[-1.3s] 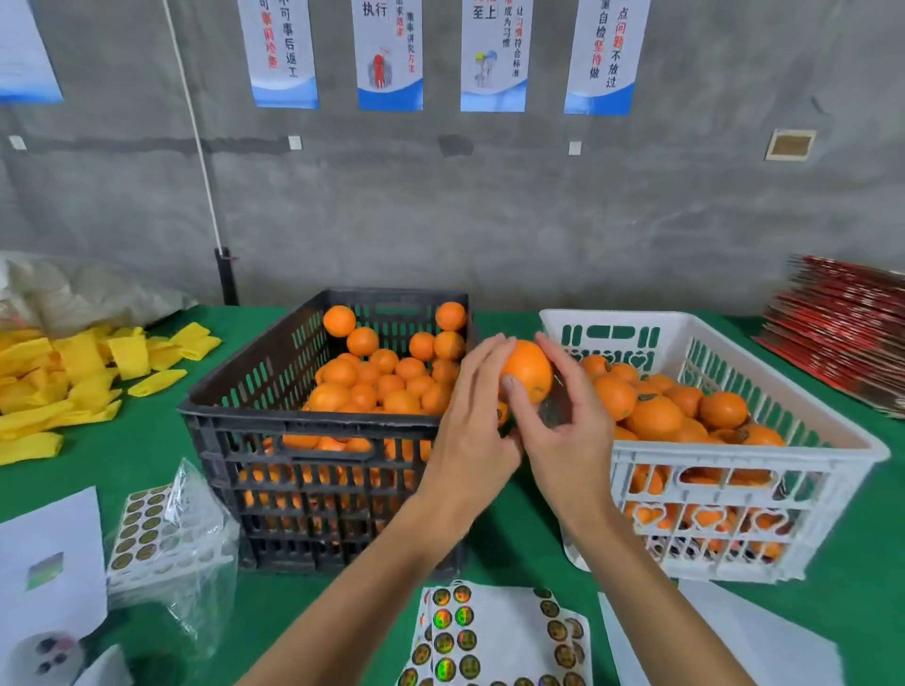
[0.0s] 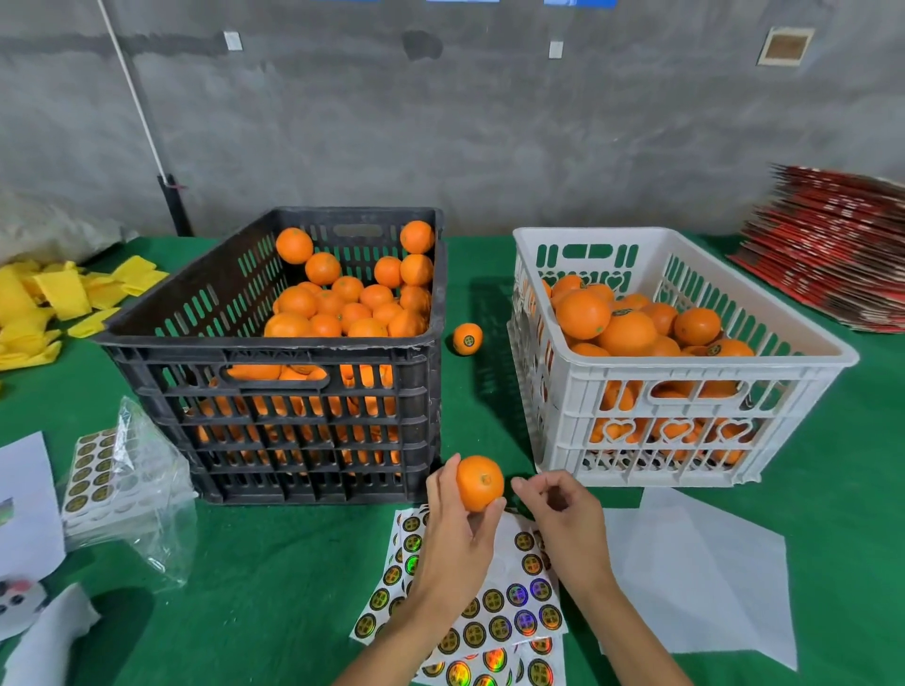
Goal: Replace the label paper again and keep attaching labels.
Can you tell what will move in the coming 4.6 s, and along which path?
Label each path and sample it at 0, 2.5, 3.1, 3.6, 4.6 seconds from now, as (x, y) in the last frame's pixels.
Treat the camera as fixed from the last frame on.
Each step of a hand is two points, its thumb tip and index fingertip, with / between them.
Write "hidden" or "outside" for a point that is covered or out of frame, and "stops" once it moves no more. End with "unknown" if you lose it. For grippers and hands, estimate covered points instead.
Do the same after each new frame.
orange: hidden hidden (506, 361) (469, 491) (471, 487)
round holographic sticker: hidden hidden hidden (505, 507) (519, 462)
left hand: (498, 496)/(460, 451) (348, 322)/(335, 311) (481, 394)/(506, 326) (487, 501)/(462, 456) (497, 509)/(463, 462)
right hand: (517, 481)/(522, 490) (366, 277)/(364, 279) (494, 366)/(519, 320) (494, 552)/(505, 504) (524, 459)/(517, 465)

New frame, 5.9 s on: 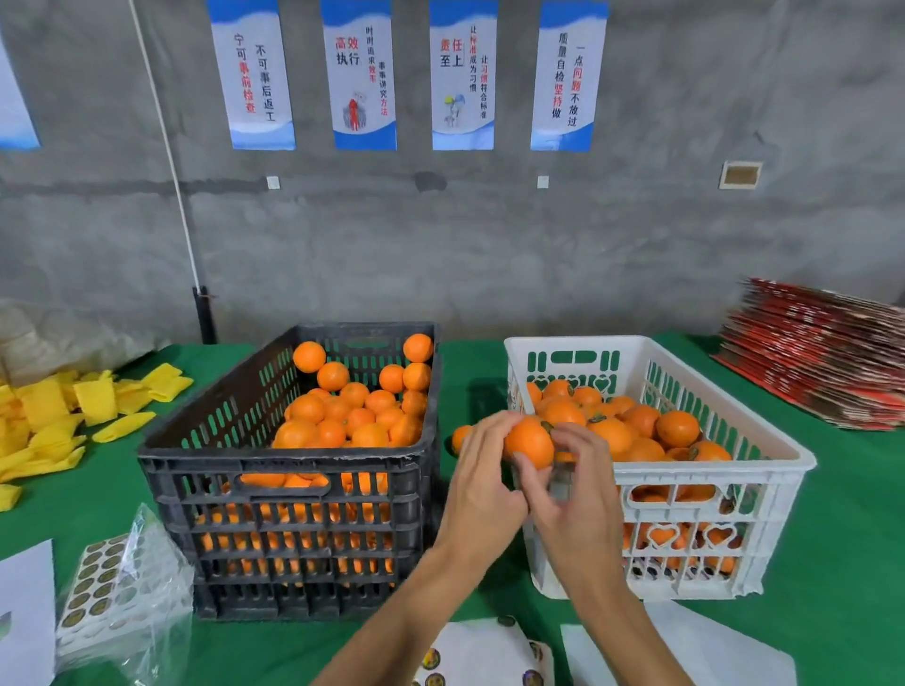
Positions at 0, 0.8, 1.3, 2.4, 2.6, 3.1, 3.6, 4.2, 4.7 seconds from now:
orange: hidden hidden hidden (473, 584) (462, 602) (465, 606) (466, 608) (467, 610) (478, 614)
left hand: (544, 471)/(520, 417) (355, 409)/(352, 385) (344, 419)/(337, 404) (486, 600)/(477, 542) (480, 611)/(459, 560) (483, 629)/(466, 564) (486, 632)/(472, 570) (486, 633)/(470, 571) (497, 636)/(480, 569)
right hand: (518, 465)/(549, 436) (400, 369)/(407, 353) (342, 417)/(361, 429) (506, 615)/(497, 584) (500, 684)/(507, 623) (502, 638)/(498, 641) (501, 631)/(504, 634) (505, 626)/(502, 635) (493, 603)/(488, 598)

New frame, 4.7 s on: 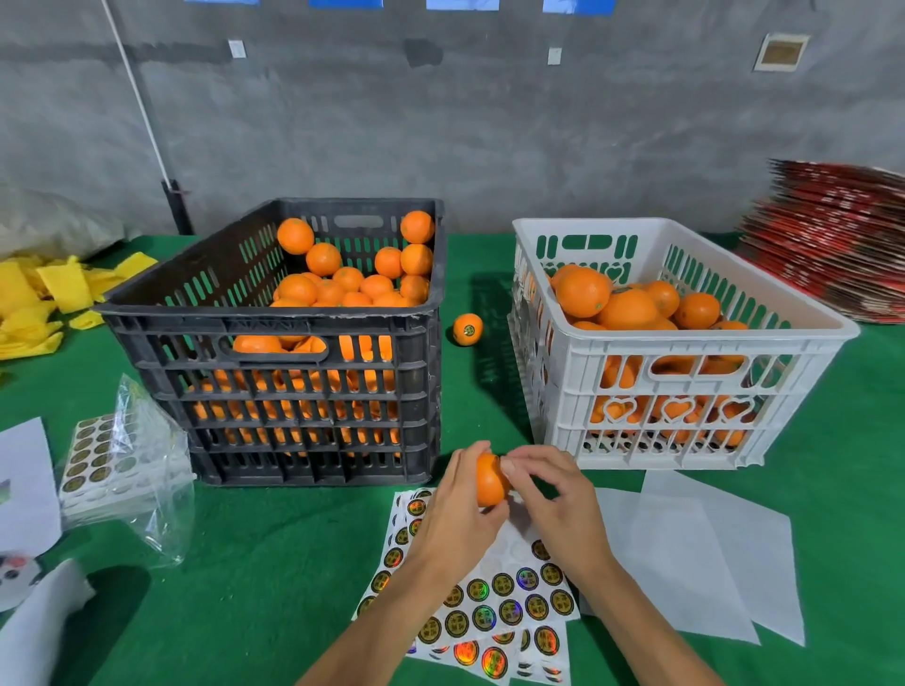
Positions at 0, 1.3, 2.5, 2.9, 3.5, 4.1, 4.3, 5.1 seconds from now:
orange: (486, 478) (755, 275) hidden hidden hidden hidden hidden hidden
orange: hidden hidden hidden hidden hidden (466, 343) (489, 426) (473, 490)
left hand: (504, 498)/(488, 440) (421, 239)/(412, 225) (262, 338)/(244, 338) (275, 345)/(257, 338) (291, 332)/(285, 327) (463, 371)/(468, 295) (504, 452)/(500, 391) (500, 510)/(477, 450)
right hand: (504, 467)/(497, 464) (452, 235)/(451, 218) (343, 287)/(371, 300) (348, 283)/(375, 294) (353, 269)/(377, 285) (434, 347)/(472, 282) (467, 447)/(492, 387) (493, 507)/(502, 484)

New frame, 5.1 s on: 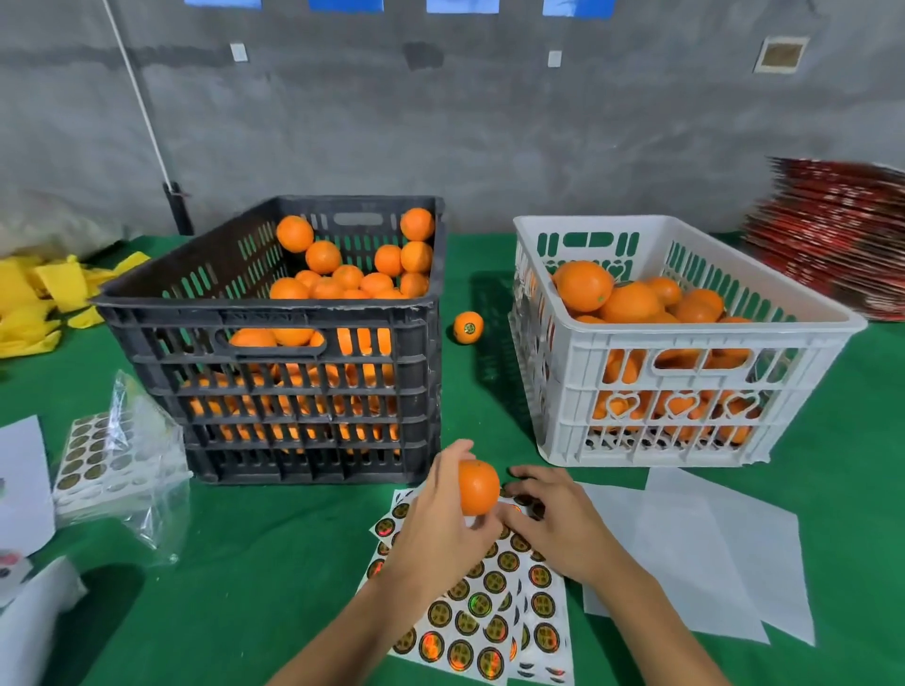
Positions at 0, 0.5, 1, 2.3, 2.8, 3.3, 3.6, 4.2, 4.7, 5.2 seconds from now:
orange: (474, 487) (461, 477) (460, 479) (596, 267) (774, 295) hidden hidden hidden hidden hidden
orange: hidden hidden hidden hidden hidden hidden hidden (413, 226) (497, 444) (456, 467)
left hand: (502, 508)/(478, 445) (496, 501)/(461, 450) (493, 503)/(462, 453) (568, 313)/(578, 224) (412, 256)/(401, 254) (375, 295)/(365, 283) (371, 302)/(360, 288) (427, 249)/(412, 196) (523, 467)/(502, 415) (495, 472)/(441, 442)
right hand: (494, 504)/(503, 481) (489, 488)/(495, 502) (493, 490)/(495, 503) (576, 296)/(623, 248) (456, 227)/(467, 208) (386, 252)/(389, 283) (392, 252)/(406, 283) (445, 211)/(452, 192) (507, 425)/(496, 398) (493, 530)/(504, 476)

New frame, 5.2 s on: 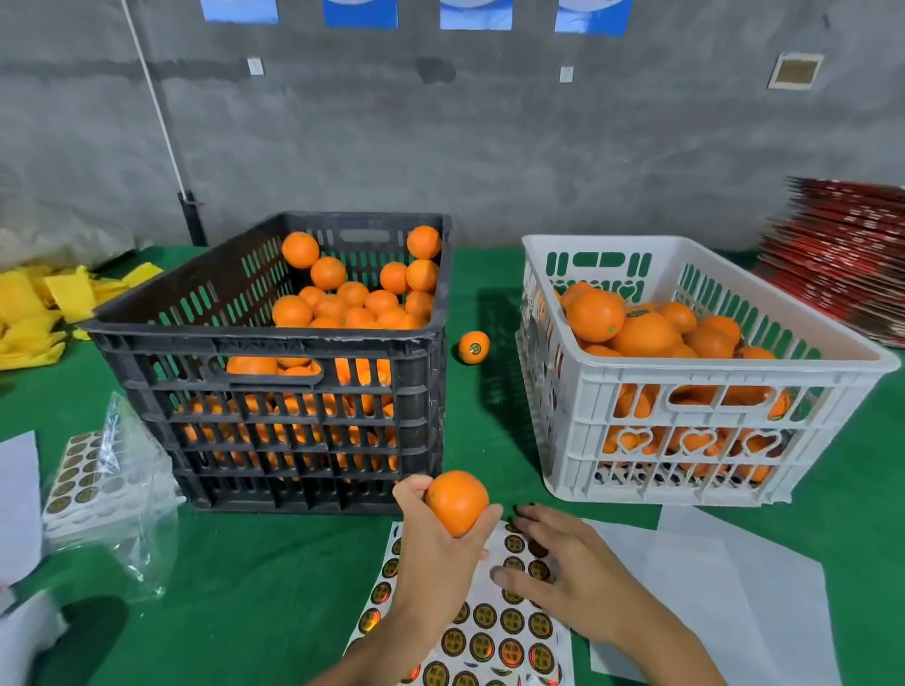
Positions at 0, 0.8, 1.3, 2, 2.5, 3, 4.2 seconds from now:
orange: (457, 502) (471, 500) (465, 500) (469, 501) (475, 489) (617, 250) (640, 290)
left hand: (499, 509)/(442, 475) (507, 511)/(452, 481) (499, 505)/(448, 483) (506, 511)/(452, 483) (519, 510)/(472, 465) (627, 216)/(614, 197) (355, 339)/(340, 316)
right hand: (495, 572)/(508, 509) (498, 551)/(508, 513) (498, 536)/(505, 535) (531, 498)/(521, 513) (523, 491)/(497, 472) (631, 278)/(690, 219) (392, 285)/(373, 282)

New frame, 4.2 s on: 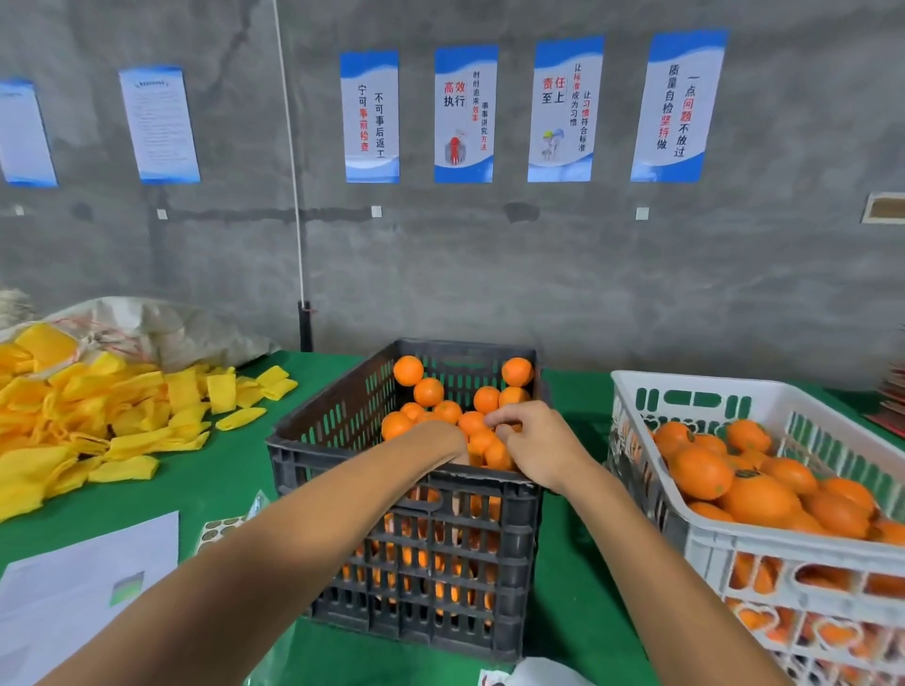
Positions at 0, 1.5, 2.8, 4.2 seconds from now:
orange: hidden (568, 395) (564, 648) (586, 670)
left hand: (458, 465)/(444, 440) (591, 430)/(556, 349) (602, 663)/(558, 609) outside/(581, 618)
right hand: (500, 423)/(482, 418) (589, 438)/(600, 391) outside (614, 659)/(614, 660)

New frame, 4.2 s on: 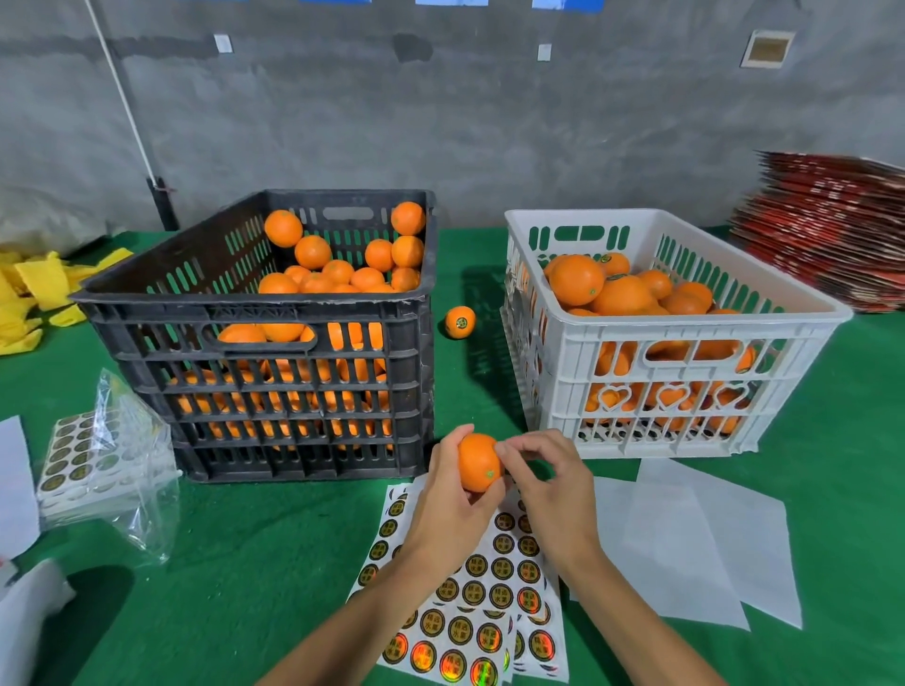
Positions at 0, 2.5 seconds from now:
right hand: (499, 448)/(499, 448) (399, 249)/(373, 254)

